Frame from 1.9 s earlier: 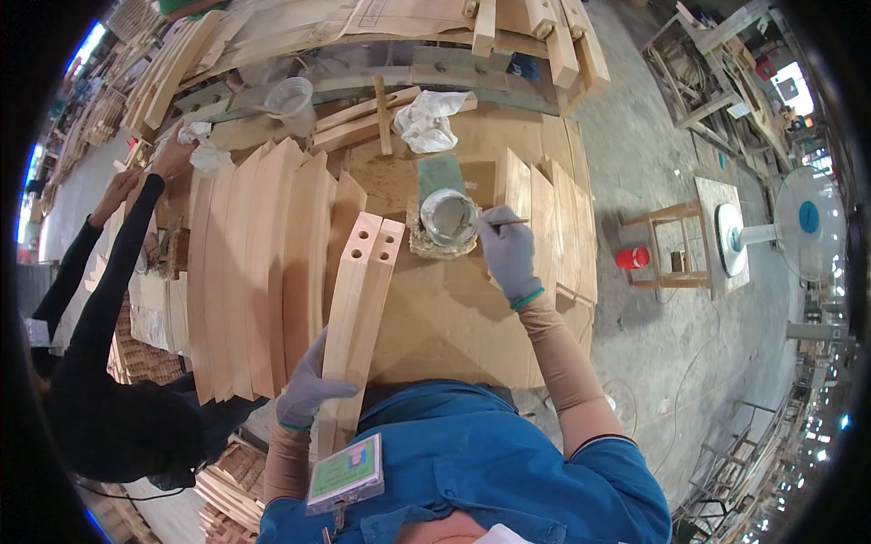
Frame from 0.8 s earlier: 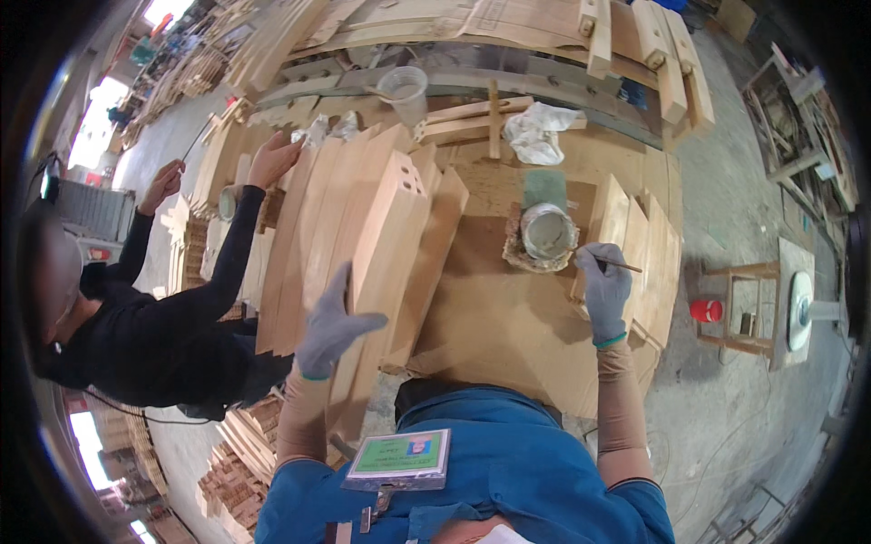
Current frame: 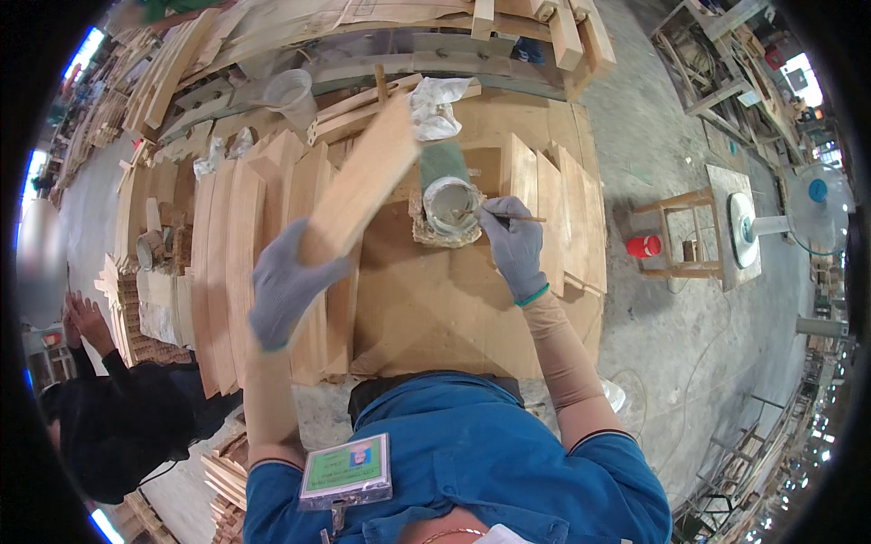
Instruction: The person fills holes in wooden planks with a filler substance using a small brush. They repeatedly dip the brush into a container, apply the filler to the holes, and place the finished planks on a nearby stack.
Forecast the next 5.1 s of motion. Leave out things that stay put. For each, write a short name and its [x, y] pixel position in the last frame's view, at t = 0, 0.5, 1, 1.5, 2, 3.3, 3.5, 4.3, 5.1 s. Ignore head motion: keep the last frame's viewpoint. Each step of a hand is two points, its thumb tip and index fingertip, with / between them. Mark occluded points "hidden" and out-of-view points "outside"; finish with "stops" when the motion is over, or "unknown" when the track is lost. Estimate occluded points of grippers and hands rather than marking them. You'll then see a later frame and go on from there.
thin wooden-handled brush: [506, 216] [524, 233] [513, 236] [505, 242] [499, 253] [581, 303] [580, 325] [574, 336] [546, 341]
long curved plank with two holes: [351, 204] [432, 159] [429, 185] [429, 183] [426, 184] [385, 341] [399, 363] [410, 373] [402, 362]
left hand: [343, 266]/[311, 226] [431, 171]/[434, 156] [434, 220]/[416, 191] [439, 215]/[422, 186] [438, 212]/[420, 185] [376, 401]/[368, 337] [387, 419]/[381, 354] [395, 434]/[391, 369] [394, 421]/[385, 359]
right hand: [481, 213]/[485, 214] [495, 227]/[498, 227] [485, 235]/[490, 233] [484, 236]/[488, 234] [489, 255]/[492, 246] [589, 290]/[584, 300] [593, 314]/[586, 324] [549, 342]/[556, 341] [584, 329]/[587, 333]

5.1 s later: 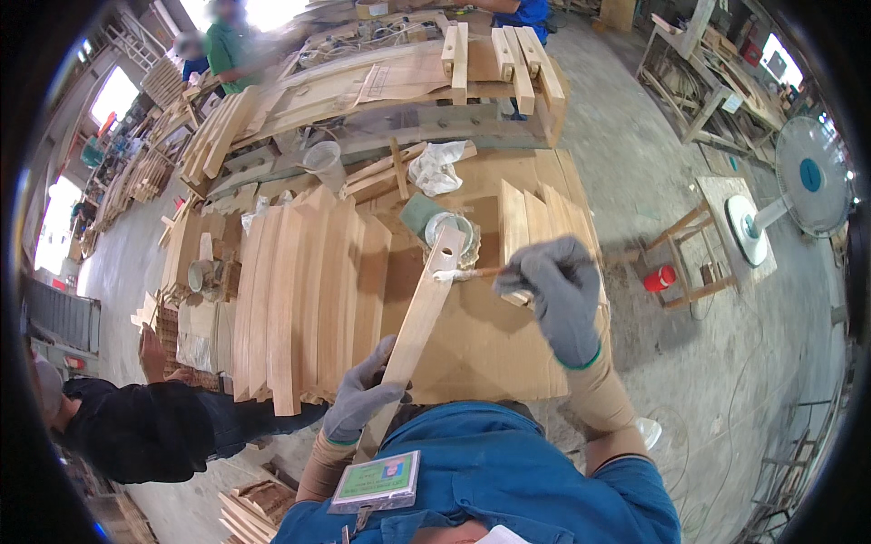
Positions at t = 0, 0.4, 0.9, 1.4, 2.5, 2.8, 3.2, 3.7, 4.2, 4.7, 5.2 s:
thin wooden-handled brush: [501, 271] [499, 207] [517, 189] [523, 187] [545, 282] [542, 282] [546, 276] [538, 279] [452, 275] [464, 296] [475, 315]
long curved plank with two holes: [410, 340] [410, 347] [419, 344] [422, 343] [423, 339] [421, 339] [426, 338] [419, 326] [340, 184] [415, 72] [421, 83]
left hand: [400, 391]/[397, 342] [402, 393]/[397, 343] [404, 399]/[402, 348] [400, 398]/[399, 347] [403, 403]/[409, 352] [401, 401]/[408, 355] [399, 403]/[406, 353] [399, 396]/[404, 343] [337, 219]/[358, 202] [362, 166]/[355, 150] [367, 236]/[367, 221]
right hand: [528, 258]/[532, 262] [459, 233]/[487, 235] [482, 203]/[505, 215] [487, 205]/[511, 217] [538, 277]/[544, 282] [526, 283]/[536, 287] [526, 282]/[543, 278] [509, 273]/[528, 278] [444, 318]/[441, 272] [415, 137]/[413, 143] [447, 140]/[444, 144]

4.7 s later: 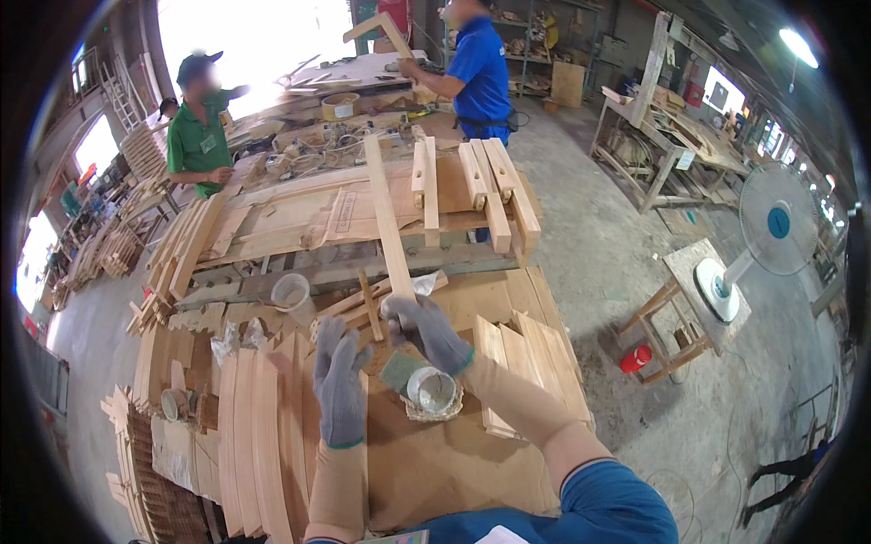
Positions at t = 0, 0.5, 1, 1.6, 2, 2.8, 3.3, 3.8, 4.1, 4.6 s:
thin wooden-handled brush: [458, 462] [469, 472] [478, 481] [511, 464] [546, 448] [478, 378] [488, 387] [495, 393] [481, 411] [484, 407]
long curved plank with two holes: [388, 224] [389, 249] stops
short angled plank with three holes: [521, 360] [521, 360] [526, 382] [564, 429] [486, 463] [401, 390] [407, 386] stops
left hand: [341, 344]/[330, 319] [351, 405]/[347, 385] [467, 473]/[473, 456] [499, 459]/[511, 450] [443, 450]/[480, 421] [404, 398]/[411, 384] [418, 406]/[411, 384] stops
right hand: [393, 305]/[390, 307] [421, 288]/[418, 290] [506, 434]/[527, 407] [569, 463]/[558, 450] [571, 456]/[550, 454] [456, 385]/[460, 384] [468, 387]/[472, 387] [474, 394]/[477, 392] [468, 416]/[470, 411] [474, 411]/[475, 403]

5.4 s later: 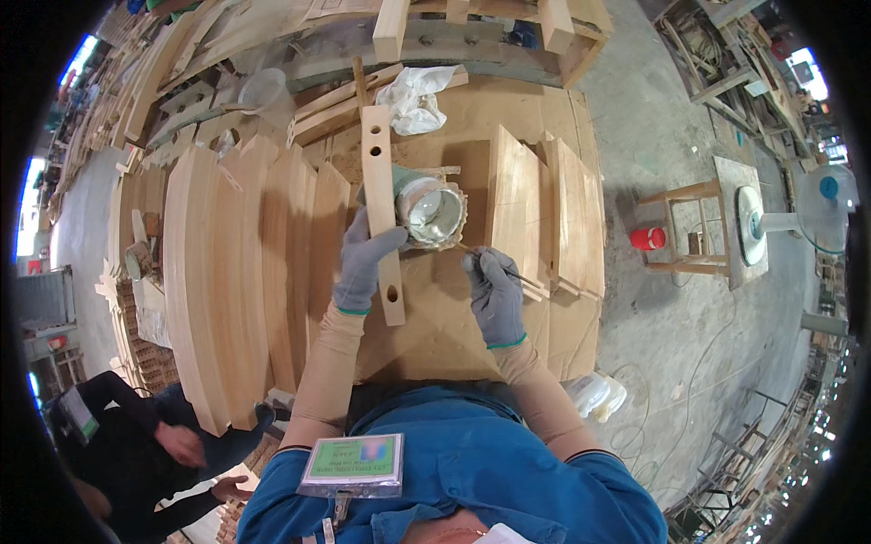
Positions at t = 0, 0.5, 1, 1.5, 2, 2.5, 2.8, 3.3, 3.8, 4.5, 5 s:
thin wooden-handled brush: [495, 265] [528, 286] [542, 369] [529, 366] [514, 389] [590, 438] [547, 393] [608, 355] [569, 334] [555, 422] [557, 404]
short angled plank with three holes: [382, 214] [347, 323] [379, 385] [381, 387] [385, 382] [385, 381] [391, 387] [387, 387] [393, 387] [382, 386] [384, 392]
left hand: [396, 234]/[393, 204] [351, 377]/[342, 304] [380, 443]/[380, 369] [382, 444]/[384, 372] [386, 437]/[384, 360] [391, 436]/[382, 352] [398, 445]/[387, 356] [394, 441]/[387, 360] [400, 444]/[394, 362] [383, 446]/[389, 370] [385, 457]/[390, 377]
right hand: [492, 256]/[490, 253] [553, 272]/[539, 285] [548, 358]/[547, 368] [523, 373]/[549, 375] [509, 392]/[537, 399] [504, 442]/[539, 443] [447, 413]/[482, 414] [502, 384]/[536, 366] [464, 369]/[514, 365] [528, 413]/[553, 419] [526, 391]/[550, 405]

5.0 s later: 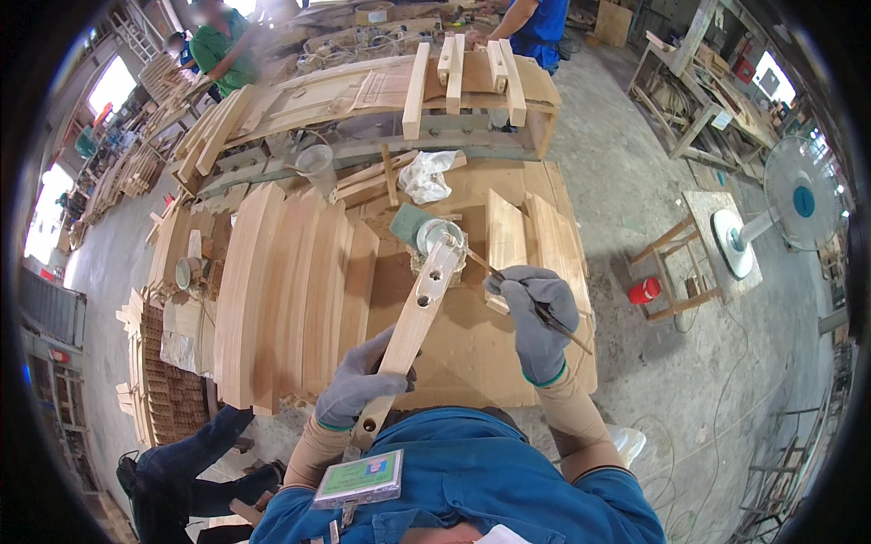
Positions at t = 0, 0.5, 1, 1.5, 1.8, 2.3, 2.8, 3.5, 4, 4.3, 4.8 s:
thin wooden-handled brush: [528, 302] [519, 307] [516, 311] [488, 297] [532, 293] [529, 293] hidden hidden hidden hidden hidden
short angled plank with three holes: [406, 340] [400, 343] [399, 348] [394, 329] [399, 299] [390, 300] [349, 111] [405, 70] stops
flat wooden stirring stick: [389, 175] [389, 175] [389, 175] [389, 175] [389, 175] [389, 175] [389, 175] [389, 175] [379, 177] [380, 182] [575, 333]
left hand: [403, 382]/[410, 330] [400, 383]/[408, 340] [399, 386]/[408, 343] [395, 373]/[404, 322] [411, 350]/[393, 295] [408, 330]/[384, 301] [344, 114]/[354, 114] [384, 74]/[386, 78] [392, 197]/[389, 205] [378, 210]/[394, 221] [407, 249]/[409, 250]
right hand: [504, 296]/[522, 301] [492, 310]/[513, 311] [491, 310]/[506, 312] [480, 321]/[484, 330] [520, 300]/[514, 295] [519, 292]/[519, 273] [511, 267]/[514, 251] [510, 283]/[511, 266] [508, 279]/[507, 263] [500, 246]/[491, 231] [571, 320]/[577, 305]

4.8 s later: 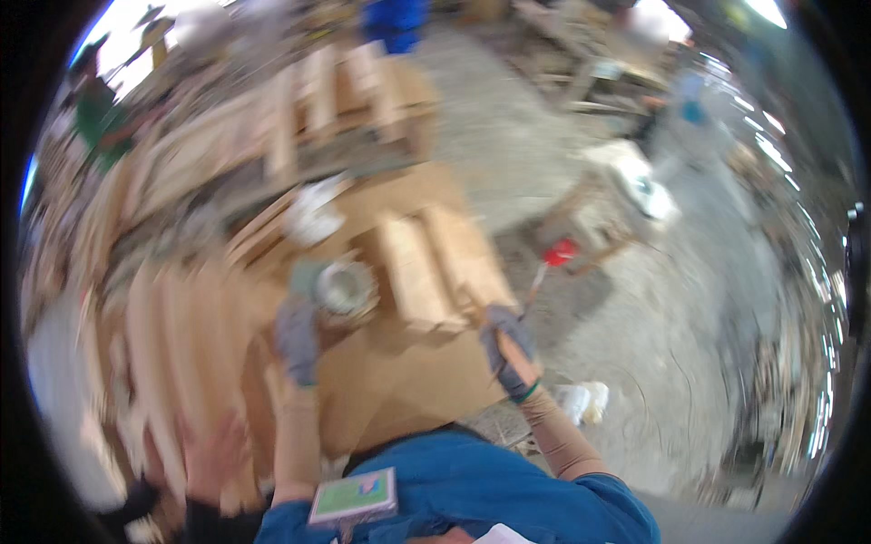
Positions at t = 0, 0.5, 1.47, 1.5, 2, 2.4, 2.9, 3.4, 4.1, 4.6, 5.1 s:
thin wooden-handled brush: hidden [551, 336] [389, 358] [393, 347] [446, 335] hidden hidden hidden [399, 390] [367, 404] [415, 337]
filler cup with green base: [338, 286] [322, 266] [275, 356] [275, 356] [294, 335] [307, 366] [306, 375] [293, 325] [267, 309] [244, 306] [241, 307]
flat wooden stirring stick: [501, 340] [530, 345] [419, 423] [423, 419] [433, 323] [395, 527] [417, 483] [427, 458] [455, 475] [434, 481] [440, 454]
left hand: [309, 308]/[311, 307] [291, 252]/[303, 241] [228, 336]/[231, 290] [220, 335]/[223, 287] [232, 312]/[244, 281] [296, 322]/[310, 301] [298, 316]/[315, 282] [256, 256]/[286, 243] [212, 221]/[249, 216] [174, 220]/[212, 198] [139, 233]/[183, 188]
right hand: [493, 329]/[495, 313] [527, 344]/[520, 330] [404, 413]/[377, 420] [405, 411]/[380, 415] [396, 328]/[372, 308] [365, 492]/[347, 488] [408, 457]/[377, 471] [389, 446]/[357, 453] [418, 452]/[375, 482] [414, 449]/[374, 478] [418, 441]/[387, 462]

